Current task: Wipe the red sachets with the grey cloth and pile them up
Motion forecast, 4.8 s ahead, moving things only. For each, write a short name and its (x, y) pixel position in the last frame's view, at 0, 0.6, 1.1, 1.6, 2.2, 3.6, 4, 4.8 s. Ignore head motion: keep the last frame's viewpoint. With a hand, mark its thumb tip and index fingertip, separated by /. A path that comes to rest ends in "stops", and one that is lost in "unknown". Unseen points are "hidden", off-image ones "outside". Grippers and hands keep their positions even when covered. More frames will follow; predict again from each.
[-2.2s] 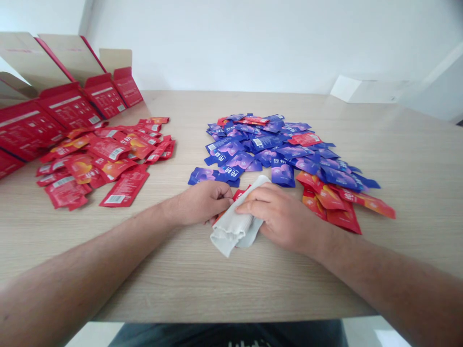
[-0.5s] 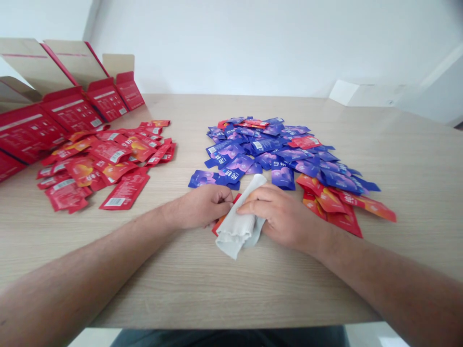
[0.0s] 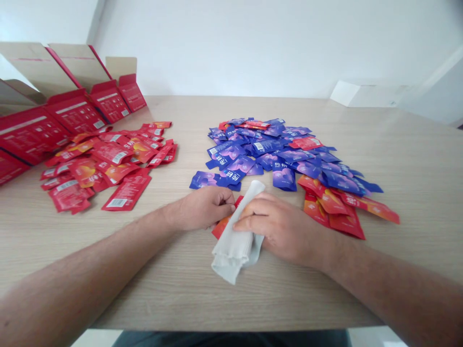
grey cloth: (237, 238) (240, 225) (235, 245) (236, 235) (234, 247) (238, 229) (239, 227) (234, 246)

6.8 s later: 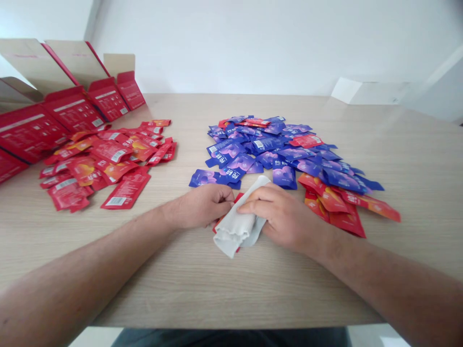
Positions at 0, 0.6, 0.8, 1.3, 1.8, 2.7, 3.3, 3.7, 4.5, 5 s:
grey cloth: (239, 221) (234, 238) (241, 221) (235, 238) (240, 222) (237, 238) (242, 230) (242, 235) (241, 221) (236, 238)
right hand: (252, 221)/(236, 217) (251, 225)/(234, 223) (253, 220)/(236, 217) (250, 226)/(233, 223) (253, 222)/(235, 218) (251, 229)/(236, 228) (256, 230)/(241, 227) (253, 234)/(240, 233) (252, 223)/(236, 220) (250, 227)/(236, 224)

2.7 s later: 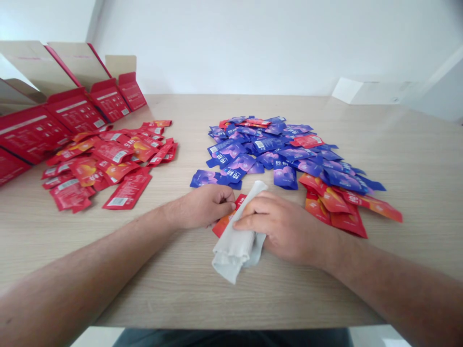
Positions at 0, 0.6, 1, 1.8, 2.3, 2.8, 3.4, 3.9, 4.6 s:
grey cloth: (237, 238) (243, 230) (243, 235) (242, 221) (237, 238) (245, 215) (235, 244) (241, 226) (237, 236)
right hand: (252, 229)/(236, 228) (256, 229)/(242, 227) (254, 234)/(240, 233) (252, 223)/(237, 220) (251, 226)/(237, 223) (258, 215)/(239, 212) (249, 231)/(234, 230) (253, 225)/(239, 222) (251, 229)/(239, 226)

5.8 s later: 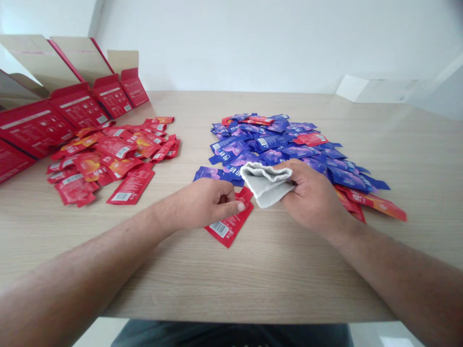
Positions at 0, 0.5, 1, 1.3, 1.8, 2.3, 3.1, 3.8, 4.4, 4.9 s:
grey cloth: (266, 183) (264, 188) (259, 195) (245, 214) (238, 239) (236, 242) (237, 233) (235, 247) (236, 237) (236, 247)
red sachet: (231, 218) (235, 222) (237, 228) (236, 226) (235, 223) stops
left hand: (242, 205)/(227, 207) (239, 220)/(232, 207) (237, 211)/(230, 216) (237, 208)/(232, 216) (239, 208)/(234, 215) stops
right hand: (279, 186)/(264, 177) (278, 189)/(262, 179) (274, 190)/(256, 182) (259, 210)/(243, 206) (251, 226)/(238, 223) (248, 232)/(236, 229) (248, 230)/(236, 226) (246, 236)/(234, 234) (250, 230)/(236, 227) (251, 231)/(236, 230)

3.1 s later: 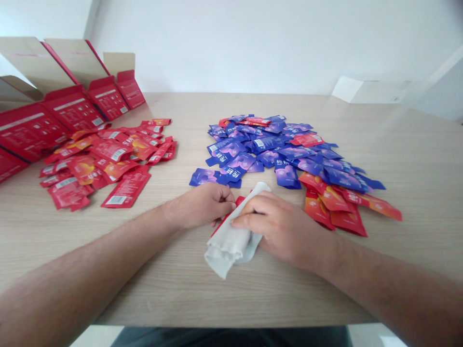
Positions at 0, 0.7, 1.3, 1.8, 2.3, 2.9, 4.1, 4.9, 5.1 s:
grey cloth: (233, 237) (230, 251) (232, 241) (231, 251) (237, 226) (232, 247) (237, 226) (239, 226) (232, 242)
right hand: (244, 234)/(231, 230) (242, 240)/(229, 238) (246, 233)/(232, 231) (247, 235)/(232, 234) (250, 226)/(235, 222) (250, 231)/(234, 229) (251, 225)/(236, 222) (252, 226)/(235, 223) (251, 229)/(234, 228)

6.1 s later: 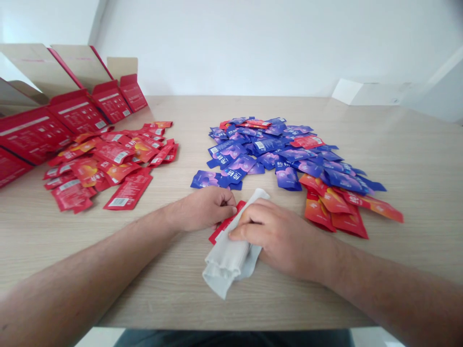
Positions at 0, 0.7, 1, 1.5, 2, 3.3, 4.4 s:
grey cloth: (231, 250) (233, 241) (239, 227) (230, 250) (241, 229) (230, 245) (229, 251)
right hand: (248, 236)/(233, 234) (248, 233)/(232, 231) (251, 229)/(235, 225) (246, 241)/(230, 238) (255, 221)/(238, 219) (247, 234)/(231, 231) (245, 237)/(229, 239)

